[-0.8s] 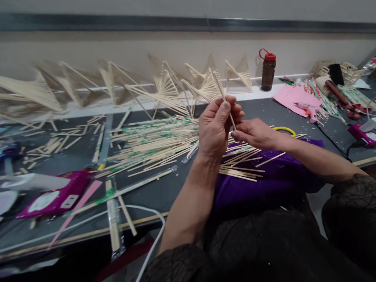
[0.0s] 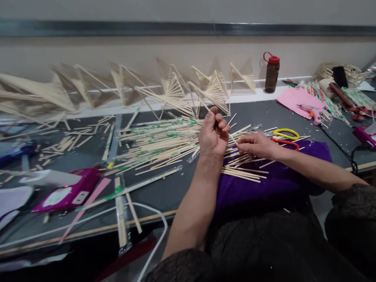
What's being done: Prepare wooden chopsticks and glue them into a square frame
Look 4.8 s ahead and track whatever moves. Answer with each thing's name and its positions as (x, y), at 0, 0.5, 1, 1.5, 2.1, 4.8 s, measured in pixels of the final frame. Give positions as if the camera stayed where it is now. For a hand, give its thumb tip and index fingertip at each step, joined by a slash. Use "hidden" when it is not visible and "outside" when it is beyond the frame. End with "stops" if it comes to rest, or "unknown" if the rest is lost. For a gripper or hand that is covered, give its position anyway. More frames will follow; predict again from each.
short wooden chopstick: (219, 124) (232, 122) (226, 122) (233, 120) (240, 93) (236, 94)
left hand: (214, 108)/(216, 109) (233, 114)/(230, 115) (221, 111)/(221, 112) (237, 116)/(235, 118) (253, 131)/(254, 134) (255, 140)/(257, 146)
right hand: (239, 148)/(242, 152) (248, 143)/(250, 150) (251, 135)/(249, 140) (246, 135)/(247, 136) (253, 97)/(251, 97) (242, 99)/(242, 101)

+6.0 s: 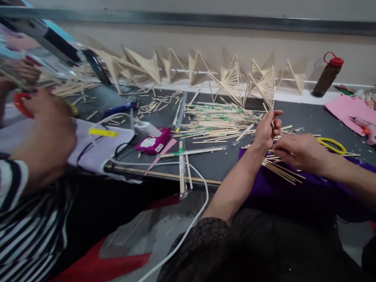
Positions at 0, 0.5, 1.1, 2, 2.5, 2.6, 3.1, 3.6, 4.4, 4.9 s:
short wooden chopstick: (273, 121) (274, 121) (277, 125) (278, 139) (279, 122) (279, 118) (275, 118) (274, 127) (274, 126) (270, 120)
chopsticks in plastic wrapper: (195, 152) (186, 153) (203, 137) (226, 114) hidden hidden hidden hidden hidden hidden
chopsticks in plastic wrapper: (182, 168) (182, 168) (181, 170) (224, 109) hidden hidden hidden hidden hidden hidden
long wooden chopstick: (189, 170) (189, 170) (189, 170) (189, 170) (189, 170) (189, 170) (178, 123) (285, 120) (288, 120) hidden
left hand: (272, 108)/(282, 112) (276, 110)/(285, 114) (279, 111)/(288, 116) (283, 120)/(282, 122) unknown
right hand: (276, 151)/(274, 154) (214, 149)/(213, 152) (179, 167)/(172, 172) (218, 96)/(220, 97) (210, 118)/(208, 119) (196, 135)/(196, 137) (208, 125)/(206, 128) (287, 131)/(288, 133) (290, 132)/(289, 135) (289, 139)/(286, 139)

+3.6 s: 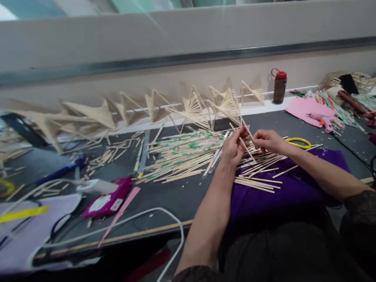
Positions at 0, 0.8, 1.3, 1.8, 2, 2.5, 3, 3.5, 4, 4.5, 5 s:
short wooden chopstick: (243, 143) (242, 141) (235, 137) (233, 138) (234, 138) (236, 141) (234, 137) (245, 139) (253, 144) (249, 148) (253, 143)
bunch of wooden chopsticks: hidden hidden hidden hidden hidden (254, 164) (272, 127) (267, 137) (264, 142) (269, 139) (263, 140)
left hand: (240, 128)/(246, 128) (243, 129)/(248, 130) (243, 128)/(245, 132) (241, 125)/(243, 132) (243, 126)/(245, 132) (244, 127)/(246, 133) (243, 127)/(244, 131) (258, 136)/(257, 139) (266, 148)/(259, 151) (261, 152)/(259, 153) (267, 148)/(260, 153)
right hand: (254, 143)/(256, 145) (259, 142)/(259, 145) (262, 149)/(260, 148) (266, 164)/(264, 165) (269, 162)/(266, 163) (265, 159)/(263, 160) (271, 128)/(271, 132) (265, 130)/(266, 133) (262, 137)/(264, 140) (266, 130)/(270, 134) (262, 130)/(263, 139)

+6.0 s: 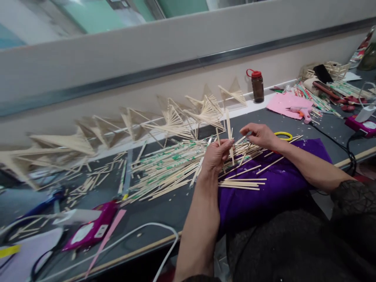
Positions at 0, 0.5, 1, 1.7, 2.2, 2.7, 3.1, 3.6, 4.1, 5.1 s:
short wooden chopstick: (220, 147) (231, 147) (227, 156) hidden hidden hidden hidden hidden hidden hidden
bunch of wooden chopsticks: (230, 136) (247, 137) (226, 139) (216, 147) (217, 146) (214, 142) (214, 140) (218, 146) (218, 146) (236, 152)
left hand: (236, 141)/(233, 144) (243, 145)/(241, 147) (226, 133)/(236, 134) (211, 133)/(212, 134) (221, 131)/(226, 132) (220, 129)/(227, 131) (207, 129)/(213, 126) (206, 135)/(208, 132) (207, 135)/(208, 133) (246, 145)/(243, 156)
right hand: (247, 136)/(243, 136) (251, 115)/(252, 119) (239, 155)/(231, 157) (236, 164)/(233, 159) (236, 166)/(237, 158) (232, 165)/(243, 169) (234, 160)/(242, 164) (237, 149)/(242, 157) (239, 159)/(243, 163) (241, 138)/(237, 135)

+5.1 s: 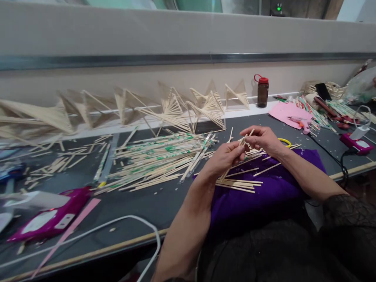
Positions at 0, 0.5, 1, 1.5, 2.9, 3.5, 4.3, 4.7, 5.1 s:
bunch of wooden chopsticks: (237, 152) (238, 155) (241, 149) (231, 148) (231, 151) (231, 155) stops
scissors with red and yellow handles: (283, 144) (283, 144) (283, 144) (274, 149) (265, 147) (264, 147) (267, 148) stops
left hand: (249, 146)/(244, 157) (252, 148)/(247, 158) (250, 143)/(247, 151) (241, 138)/(241, 144) (243, 142)/(244, 147) (245, 148)/(249, 150) (248, 148)/(248, 154) (247, 149)/(248, 154) (248, 151)/(249, 154)
right hand: (244, 138)/(240, 135) (245, 140)/(245, 142) (252, 133)/(248, 135) (277, 153)/(267, 140) (260, 158)/(252, 140) (261, 156)/(249, 144) (263, 158)/(248, 143) (261, 158)/(247, 144) (260, 158)/(249, 149)

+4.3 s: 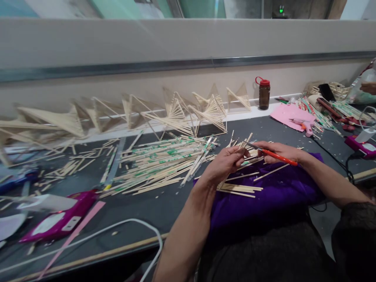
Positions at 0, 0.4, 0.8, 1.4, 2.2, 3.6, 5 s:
bunch of wooden chopsticks: (233, 160) (232, 160) (233, 161) (234, 160) (230, 151) (235, 152) (239, 152)
left hand: (248, 152)/(248, 158) (247, 153)/(248, 158) (248, 155)/(249, 158) (249, 157)/(250, 159) (240, 142)/(241, 146) (239, 152)/(240, 151) (240, 153)/(244, 152)
right hand: (264, 163)/(249, 146) (261, 162)/(248, 147) (260, 162)/(250, 152) (268, 160)/(253, 155) (265, 158)/(253, 149) stops

